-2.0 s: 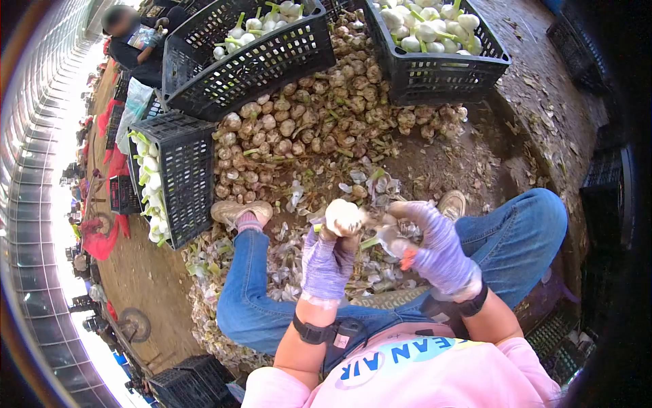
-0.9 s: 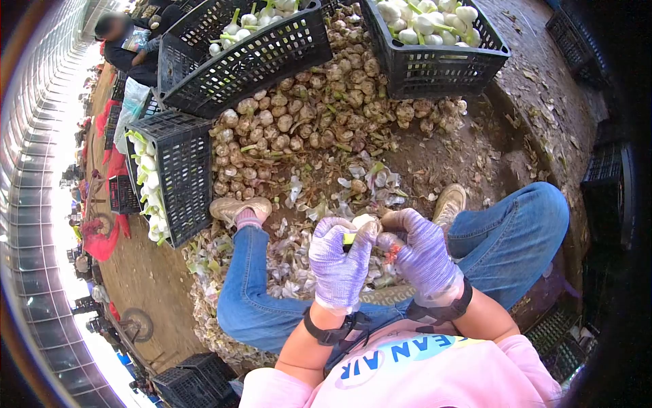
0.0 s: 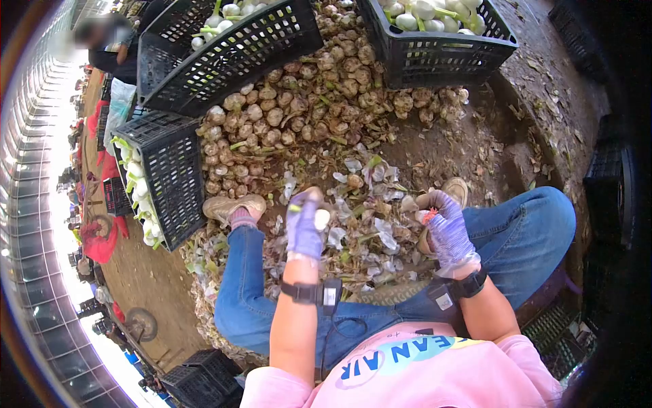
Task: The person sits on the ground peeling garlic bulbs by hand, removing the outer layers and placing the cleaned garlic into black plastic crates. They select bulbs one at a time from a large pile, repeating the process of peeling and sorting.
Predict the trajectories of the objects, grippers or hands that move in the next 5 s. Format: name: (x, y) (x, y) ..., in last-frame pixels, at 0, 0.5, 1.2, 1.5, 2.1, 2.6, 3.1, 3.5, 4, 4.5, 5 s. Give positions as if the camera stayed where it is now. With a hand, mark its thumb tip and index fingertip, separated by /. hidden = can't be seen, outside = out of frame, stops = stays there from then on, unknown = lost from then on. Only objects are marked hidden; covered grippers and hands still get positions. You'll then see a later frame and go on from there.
small garlic bulb with green stem: (321, 218) (356, 192) hidden hidden (354, 324) (364, 326) (351, 307) (350, 284) (340, 310) (342, 313) (330, 296)
garlic bulb with long thin stem: hidden (365, 170) (358, 287) (349, 293) (358, 288) (364, 283) (358, 263) (355, 249) (345, 272) (357, 268) (336, 268)
left hand: (319, 199)/(317, 193) (365, 176)/(352, 165) (369, 304)/(346, 284) (362, 325)/(336, 267) (361, 317)/(349, 260) (376, 318)/(361, 257) (342, 290)/(337, 233) (327, 257)/(348, 222) (356, 295)/(329, 247) (344, 298)/(340, 248) (305, 269)/(322, 244)
right hand: (419, 209)/(416, 206) (400, 207)/(396, 198) (379, 286)/(369, 264) (380, 296)/(369, 278) (389, 296)/(375, 275) (381, 288)/(374, 265) (386, 273)/(384, 259) (403, 235)/(373, 232) (382, 273)/(380, 238) (388, 260)/(379, 256) (422, 264)/(416, 239)

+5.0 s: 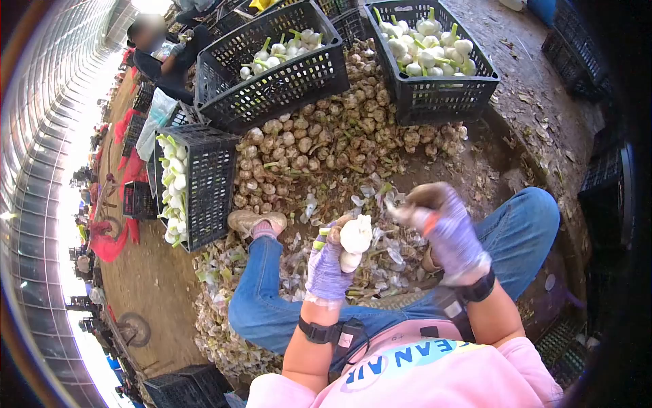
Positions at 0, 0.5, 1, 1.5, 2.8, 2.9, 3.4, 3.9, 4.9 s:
small garlic bulb with green stem: (349, 260) (332, 251) (240, 37) hidden hidden hidden hidden hidden hidden
garlic bulb with long thin stem: (356, 236) (340, 226) (256, 23) hidden hidden hidden hidden hidden hidden
garlic bulb with short green stem: hidden hidden hidden hidden (367, 216) (367, 216) (383, 210) (391, 190) (368, 161)
left hand: (333, 230)/(345, 219) (316, 222)/(327, 217) (297, 80)/(294, 84) (383, 124)/(382, 114) (384, 248)/(352, 206) (385, 253)/(349, 199) (406, 236)/(370, 189) (371, 171)/(384, 175) (348, 160)/(355, 152)
right hand: (419, 213)/(413, 196) (384, 272)/(380, 261) (394, 290)/(399, 286) (389, 274)/(396, 279) (395, 210)/(383, 195) (399, 211)/(388, 197) (411, 194)/(397, 181) (414, 181)/(409, 172) (424, 156)/(417, 139)

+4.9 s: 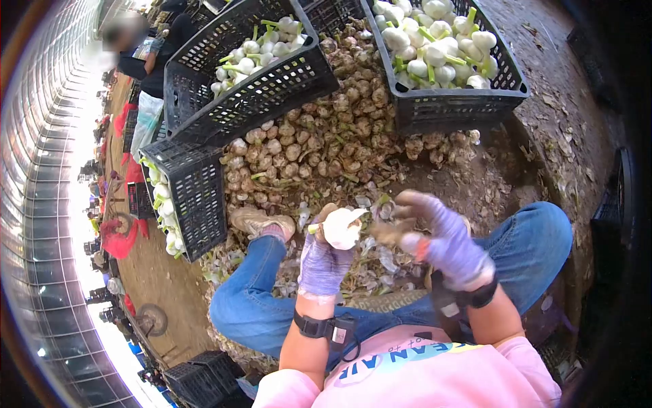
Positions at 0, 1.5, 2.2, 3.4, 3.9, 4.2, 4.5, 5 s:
garlic bulb with short green stem: (341, 228) (435, 54) stops
garlic bulb with long green stem: hidden (366, 148) (351, 282) (350, 274) (358, 276) (352, 257) (318, 265) (344, 284)
left hand: (316, 230)/(330, 206) (371, 158)/(357, 145) (373, 290)/(354, 249) (329, 264)/(351, 240) (353, 270)/(363, 247) (343, 261)/(340, 247) (299, 258)/(307, 233) (345, 257)/(353, 241)
right hand: (407, 239)/(405, 204) (403, 212)/(401, 201) (371, 265)/(368, 252) (377, 270)/(373, 257) (402, 261)/(376, 249) (419, 233)/(399, 224) (419, 247)/(411, 214) (367, 287)/(363, 275)

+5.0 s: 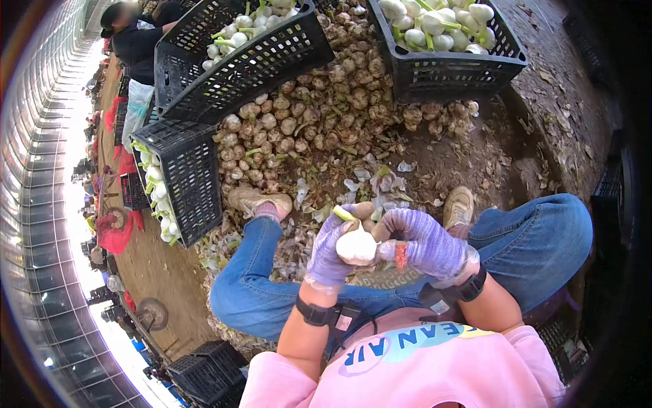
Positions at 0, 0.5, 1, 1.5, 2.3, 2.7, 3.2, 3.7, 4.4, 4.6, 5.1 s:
garlic bulb with long green stem: (357, 246) (357, 202) (370, 207) (369, 212) (411, 3) (416, 5) stops
large garlic bulb with thick stem: hidden hidden hidden hidden hidden hidden (360, 193) (358, 226) (374, 224) (362, 223) (370, 220)
left hand: (352, 223)/(358, 206) (333, 205)/(342, 197) (368, 220)/(362, 223) (349, 225)/(350, 221) (369, 90)/(363, 75) (361, 102)/(360, 90) (377, 223)/(347, 163) (372, 259)/(344, 202) (368, 241)/(371, 206) (320, 209)/(380, 223) (372, 224)/(362, 196)
right hand: (379, 252)/(372, 240) (389, 222)/(392, 191) (390, 218)/(388, 198) (402, 199)/(395, 186) (402, 174)/(400, 167) (410, 166)/(407, 164) (391, 198)/(384, 180) (389, 224)/(379, 211) (398, 208)/(391, 200) (394, 225)/(387, 212) (418, 211)/(397, 203)

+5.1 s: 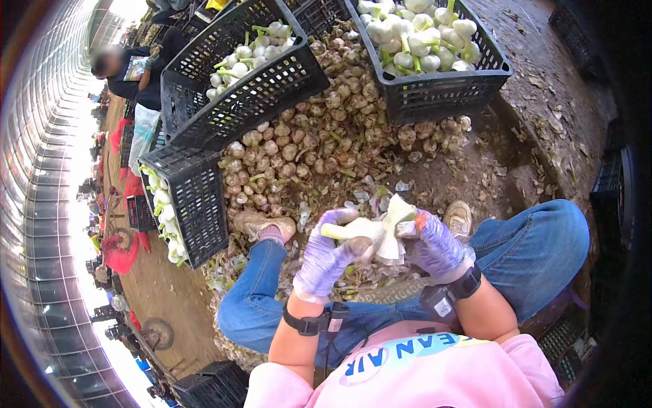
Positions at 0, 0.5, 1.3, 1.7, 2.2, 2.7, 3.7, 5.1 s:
large garlic bulb with thick stem: (364, 237) (360, 240) (345, 223) (337, 124) (365, 9) stops
small garlic bulb with long stem: hidden hidden hidden hidden hidden (374, 207) (362, 240) (360, 217)
left hand: (364, 240)/(355, 216) (365, 258)/(350, 213) (312, 221)/(331, 212) (294, 140)/(309, 126) (380, 139)/(373, 124) (382, 219)/(371, 194) (341, 222)/(369, 231) (347, 220)/(352, 206)
right hand: (406, 226)/(387, 220) (381, 254)/(378, 225) (425, 190)/(413, 173) (381, 234)/(375, 217) (412, 181)/(407, 171) (392, 207)/(386, 191) (374, 249)/(366, 236) (368, 239)/(366, 225)

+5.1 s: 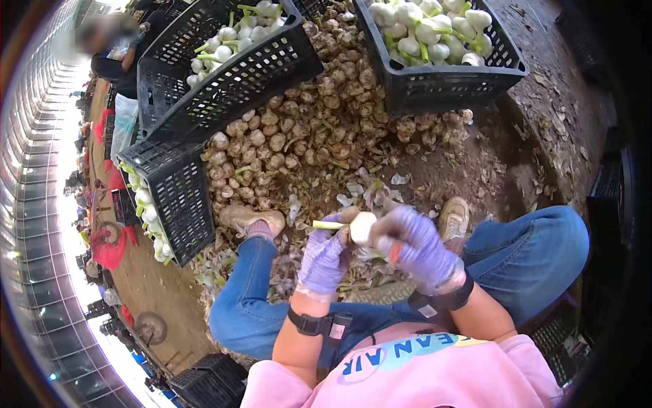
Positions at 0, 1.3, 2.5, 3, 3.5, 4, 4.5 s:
round garlic bulb with green stem: hidden (363, 234) (368, 268) (368, 268) (370, 250) (360, 277) (363, 244)
left hand: (348, 232)/(352, 213) (382, 258)/(362, 212) (370, 290)/(371, 237) (379, 296)/(361, 233) (362, 250)/(361, 224) (361, 287)/(362, 244) (339, 260)/(338, 225)
right hand: (373, 256)/(370, 240) (389, 234)/(382, 217) (390, 260)/(379, 246) (383, 268)/(374, 249) (389, 255)/(382, 234) (410, 281)/(374, 257) (423, 252)/(400, 227)

